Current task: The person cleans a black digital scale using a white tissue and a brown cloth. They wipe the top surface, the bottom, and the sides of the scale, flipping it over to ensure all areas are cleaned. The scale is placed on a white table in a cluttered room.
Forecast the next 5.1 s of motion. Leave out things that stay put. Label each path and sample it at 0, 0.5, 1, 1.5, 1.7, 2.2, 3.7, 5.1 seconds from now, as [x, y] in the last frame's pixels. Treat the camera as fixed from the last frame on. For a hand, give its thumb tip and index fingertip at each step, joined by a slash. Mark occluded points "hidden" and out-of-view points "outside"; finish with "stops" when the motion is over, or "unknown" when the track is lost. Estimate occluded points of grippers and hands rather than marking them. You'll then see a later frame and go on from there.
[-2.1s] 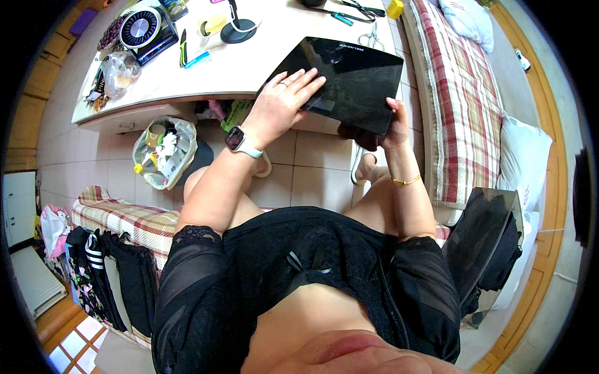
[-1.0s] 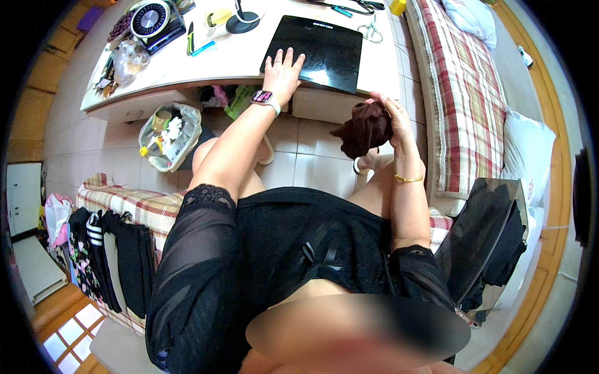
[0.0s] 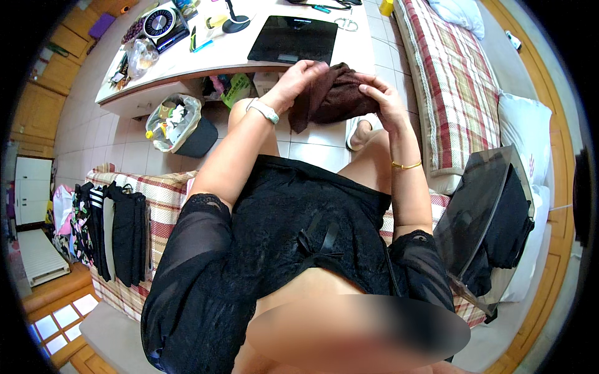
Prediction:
black digital scale: [295, 40] [295, 40] [295, 40] [287, 43] [293, 46] [297, 48] [281, 37] [260, 15]
brown cloth: [332, 95] [372, 75] [324, 76] [260, 12] [260, 12] [260, 12] [234, 31] [279, 22]
left hand: [325, 70]/[324, 68] [305, 63]/[314, 67] [303, 74]/[330, 82] [299, 66]/[301, 73] [300, 67]/[302, 74] [264, 38]/[263, 53] [265, 71]/[257, 68] [283, 47]/[287, 39]
right hand: [361, 89]/[354, 78] [408, 64]/[398, 55] [340, 75]/[335, 61] [310, 29]/[319, 20] [312, 26]/[325, 22] [334, 60]/[337, 70] [279, 60]/[268, 49] [334, 33]/[320, 31]

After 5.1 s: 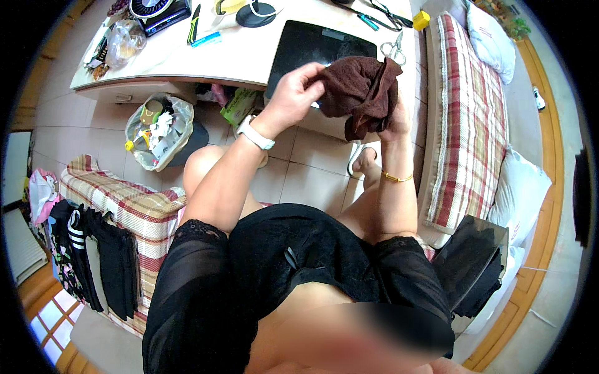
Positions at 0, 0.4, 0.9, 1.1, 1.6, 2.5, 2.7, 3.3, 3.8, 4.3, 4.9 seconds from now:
black digital scale: [321, 56] [321, 56] [321, 56] [321, 56] [310, 71] [321, 65] [324, 63] [312, 53] [314, 60] [323, 55] [315, 60]
brown cloth: [361, 93] [343, 100] [336, 128] [337, 110] [322, 60] [279, 68] [285, 55] [282, 40] [361, 60] [307, 23] [305, 35]
left hand: [324, 84]/[332, 71] [271, 66]/[290, 56] [301, 92]/[319, 91] [312, 95]/[328, 89] [265, 76]/[271, 79] [286, 90]/[288, 94] [288, 86]/[286, 85] [306, 86]/[296, 56] [309, 99]/[302, 66] stops
right hand: [392, 79]/[373, 68] [402, 90]/[383, 81] [347, 117]/[343, 89] [336, 107]/[341, 80] [325, 61]/[329, 42] [308, 81]/[297, 64] [311, 65]/[300, 50] [291, 51]/[285, 36] [363, 58]/[367, 43] [292, 29]/[293, 16] [309, 42]/[301, 27]

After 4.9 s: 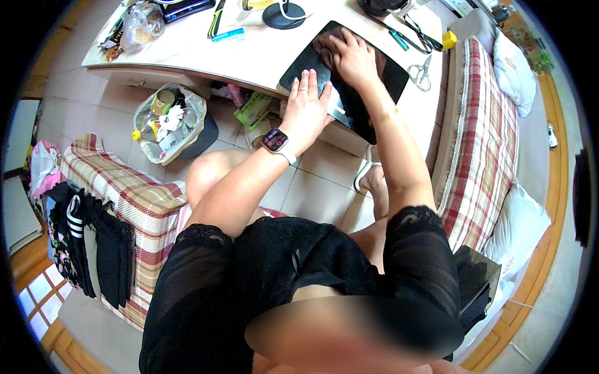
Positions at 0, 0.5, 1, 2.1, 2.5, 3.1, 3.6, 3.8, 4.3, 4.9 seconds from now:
black digital scale: [344, 79] [342, 74] [348, 80] [349, 82] [347, 88] [352, 92] [369, 115] [369, 115] [369, 115] [351, 96]
brown cloth: [340, 52] [362, 99] [359, 49] [368, 121] [387, 84] [388, 127] [400, 118] [402, 122] [411, 123] [410, 116]
left hand: [329, 116]/[328, 84] [331, 116]/[329, 81] [338, 114]/[323, 78] [336, 118]/[325, 80] [336, 116]/[324, 78] [336, 112]/[326, 74] [387, 125]/[388, 112] [403, 142]/[404, 124] [385, 106]/[380, 102] [293, 57]/[282, 48]
right hand: [338, 54]/[332, 36] [352, 106]/[348, 83] [355, 50]/[354, 34] [373, 125]/[373, 102] [380, 85]/[381, 66] [400, 120]/[398, 107] [421, 114]/[410, 101] [419, 115]/[407, 102] [437, 122]/[428, 103] [427, 110]/[425, 99]

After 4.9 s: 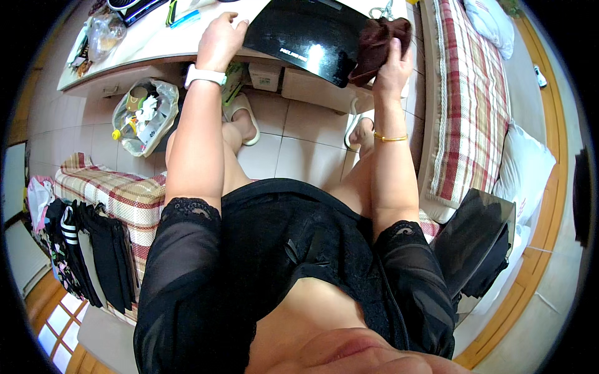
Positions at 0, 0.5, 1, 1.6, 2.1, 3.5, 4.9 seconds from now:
black digital scale: [307, 37] [305, 31] [303, 31] [310, 32] [311, 32] [297, 33] [297, 25]
brown cloth: [378, 50] [298, 45] [298, 46] [281, 46] [269, 33] [320, 4] [308, 8]
left hand: [247, 21]/[235, 17] [245, 41]/[249, 34] [244, 39]/[246, 36] [243, 39]/[246, 35] [244, 41]/[246, 38] [244, 37]/[245, 37] [288, 67]/[282, 50]
right hand: [393, 39]/[389, 31] [296, 48]/[286, 30] [305, 51]/[295, 31] [281, 61]/[270, 41] [267, 38]/[259, 24] [309, 17]/outside [305, 14]/[293, 2]

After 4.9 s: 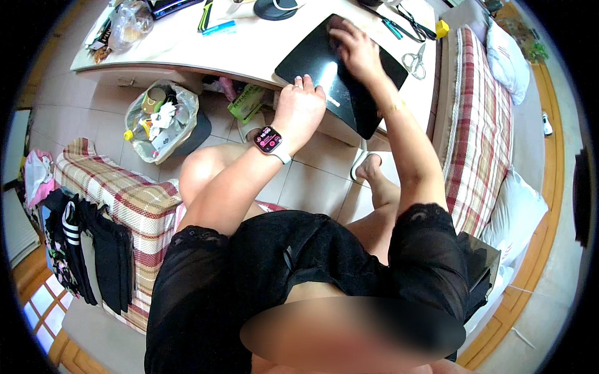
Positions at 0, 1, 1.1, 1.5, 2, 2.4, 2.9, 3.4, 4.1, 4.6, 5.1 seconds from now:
brown cloth: [346, 43] [394, 107] [393, 110] [398, 104] [357, 75] [370, 82] [379, 47] [388, 62] [380, 62] [306, 55] [351, 87]
left hand: [317, 105]/[314, 87] [319, 107]/[321, 85] [322, 105]/[326, 80] [330, 104]/[330, 78] [331, 106]/[330, 79] [334, 106]/[331, 79] [334, 103]/[331, 77] [334, 105]/[330, 78] [338, 113]/[338, 90] [348, 137]/[352, 120] [285, 54]/[275, 54]
right hand: [342, 49]/[332, 34] [396, 103]/[399, 88] [398, 102]/[407, 90] [404, 94]/[410, 83] [355, 84]/[356, 65] [363, 96]/[366, 76] [369, 55]/[371, 42] [376, 68]/[381, 52] [375, 70]/[376, 53] [314, 69]/[303, 52] [357, 108]/[346, 90]

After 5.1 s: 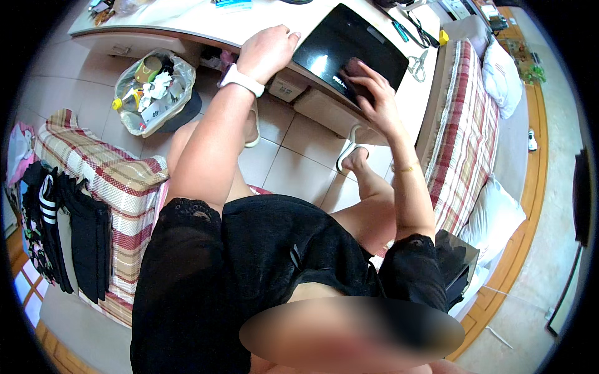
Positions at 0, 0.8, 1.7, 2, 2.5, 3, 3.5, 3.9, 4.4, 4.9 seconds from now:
brown cloth: [358, 78] [382, 109] [374, 81] [397, 50] [381, 90] [388, 91] [370, 51] [336, 30] [356, 15] [329, 47]
left hand: [302, 36]/[290, 34] [307, 48]/[303, 44] [344, 96]/[349, 77] [342, 115]/[354, 97] [343, 117]/[352, 98] [343, 111]/[352, 95] [344, 116]/[353, 95] [339, 120]/[350, 96] [344, 123]/[354, 96] [347, 131]/[354, 104]
right hand: [361, 98]/[354, 80] [380, 127]/[381, 110] [373, 90]/[373, 75] [390, 56]/[392, 44] [380, 97]/[379, 80] [386, 99]/[386, 81] [367, 62]/[360, 47] [337, 41]/[331, 27] [355, 21]/[357, 13] [342, 62]/[332, 49]

